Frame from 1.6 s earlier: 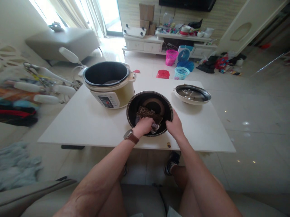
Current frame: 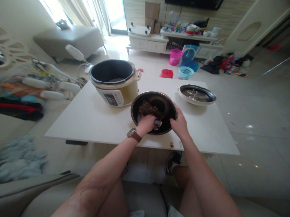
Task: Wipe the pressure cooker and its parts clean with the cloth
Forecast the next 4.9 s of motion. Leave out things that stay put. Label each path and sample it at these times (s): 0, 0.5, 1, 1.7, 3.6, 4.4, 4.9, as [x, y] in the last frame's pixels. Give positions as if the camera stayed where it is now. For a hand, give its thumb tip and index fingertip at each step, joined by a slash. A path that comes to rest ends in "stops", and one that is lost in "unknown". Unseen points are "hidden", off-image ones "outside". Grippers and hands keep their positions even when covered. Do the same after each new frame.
golden inner pot with black interior: [154, 113] [155, 111] [157, 112] [153, 111] [163, 114] [152, 110] [160, 111]
brown patterned cloth: [151, 113] [155, 110] [156, 115] [155, 117] [160, 109] [170, 108] [204, 108]
left hand: [153, 123]/[159, 121] [154, 116]/[161, 107] [155, 126]/[164, 124] [156, 124]/[165, 121] [154, 107]/[158, 107] [164, 109]/[167, 106] [160, 127]/[157, 129]
right hand: [171, 120]/[172, 102] [171, 121]/[173, 103] [174, 119]/[175, 103] [167, 119]/[170, 106] [173, 118]/[173, 114] [179, 107]/[169, 105] [204, 107]/[205, 101]

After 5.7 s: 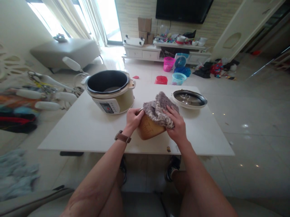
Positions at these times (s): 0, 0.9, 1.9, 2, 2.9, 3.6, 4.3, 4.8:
brown patterned cloth: [161, 110] [168, 108] [166, 108] [172, 109] [156, 113] [172, 109] [157, 113] [175, 108]
left hand: [144, 110]/[136, 117] [139, 109]/[131, 118] [140, 108]/[132, 117] [138, 108]/[131, 118] [141, 109]/[135, 116] [138, 107]/[131, 115] [143, 109]/[137, 117] [139, 109]/[133, 118]
right hand: [164, 122]/[162, 111] [168, 116]/[168, 111] [167, 117]/[166, 110] [170, 114]/[169, 114] [159, 126]/[154, 113] [170, 113]/[169, 114] [161, 127]/[154, 114] [173, 113]/[172, 113]

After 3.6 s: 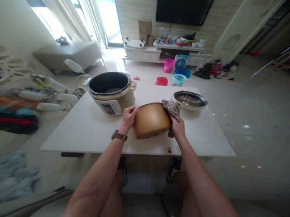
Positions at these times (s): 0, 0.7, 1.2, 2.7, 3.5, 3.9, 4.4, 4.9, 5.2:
brown patterned cloth: [172, 110] [158, 114] [175, 109] [174, 109] [163, 110] [164, 109] [177, 109] [169, 108] [160, 112]
left hand: [139, 108]/[132, 116] [144, 110]/[138, 118] [140, 110]/[134, 119] [139, 109]/[134, 119] [145, 107]/[138, 116] [144, 107]/[136, 117] [139, 108]/[135, 117] [146, 108]/[139, 117] [145, 110]/[138, 118]
right hand: [171, 114]/[169, 115] [161, 127]/[155, 115] [174, 114]/[173, 114] [174, 114]/[173, 114] [165, 123]/[162, 112] [168, 120]/[166, 109] [176, 113]/[175, 114] [169, 118]/[168, 110] [164, 125]/[157, 113]

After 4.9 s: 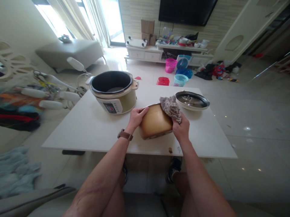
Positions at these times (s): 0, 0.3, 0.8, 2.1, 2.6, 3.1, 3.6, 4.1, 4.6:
brown patterned cloth: [171, 108] [162, 112] [181, 110] [180, 110] [178, 110] [163, 111] [180, 111] [172, 108] [173, 108]
left hand: [148, 108]/[141, 116] [147, 110]/[140, 118] [143, 112]/[138, 120] [143, 111]/[137, 120] [146, 107]/[138, 116] [147, 108]/[140, 117] [141, 110]/[136, 120] [146, 107]/[137, 117] [142, 108]/[136, 118]
right hand: [172, 118]/[170, 110] [166, 125]/[160, 112] [179, 114]/[177, 114] [178, 115]/[176, 115] [178, 115]/[175, 115] [166, 125]/[160, 112] [178, 116]/[176, 116] [172, 118]/[171, 111] [174, 117]/[172, 111]

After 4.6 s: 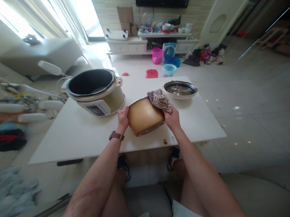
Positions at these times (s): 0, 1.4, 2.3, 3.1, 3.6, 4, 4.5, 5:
brown patterned cloth: [160, 100] [162, 100] [158, 100] [169, 102] [167, 103] [152, 105] [169, 103] [166, 102]
left hand: [128, 105]/[125, 117] [129, 109]/[126, 118] [134, 107]/[127, 116] [131, 111]/[129, 117] [133, 107]/[128, 115] [133, 106]/[129, 115] [129, 109]/[128, 115] [131, 106]/[127, 113]
right hand: [162, 109]/[160, 103] [164, 108]/[162, 103] [160, 112]/[157, 104] [169, 107]/[167, 106] [167, 107]/[165, 106] [156, 118]/[149, 107] [168, 107]/[166, 106] [166, 107]/[164, 105]

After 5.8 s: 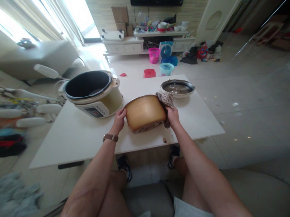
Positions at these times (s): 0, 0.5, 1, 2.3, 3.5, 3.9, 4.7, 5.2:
golden inner pot with black interior: [145, 113] [145, 113] [142, 116] [140, 118] [138, 100] [143, 109] [139, 110] [139, 113]
brown patterned cloth: [166, 101] [166, 101] [149, 102] [157, 101] [143, 113] [169, 94] [178, 98] [178, 99]
left hand: [127, 109]/[128, 113] [129, 106]/[127, 111] [129, 107]/[129, 108] [125, 115]/[124, 111] [117, 100]/[125, 103] [121, 101]/[128, 107] [120, 100]/[116, 117] [123, 103]/[117, 118]
right hand: [166, 106]/[164, 105] [165, 107]/[164, 106] [154, 115]/[148, 104] [175, 94]/[170, 91] [147, 128]/[139, 115] [164, 104]/[164, 102] [182, 99]/[178, 97] [189, 99]/[182, 94]

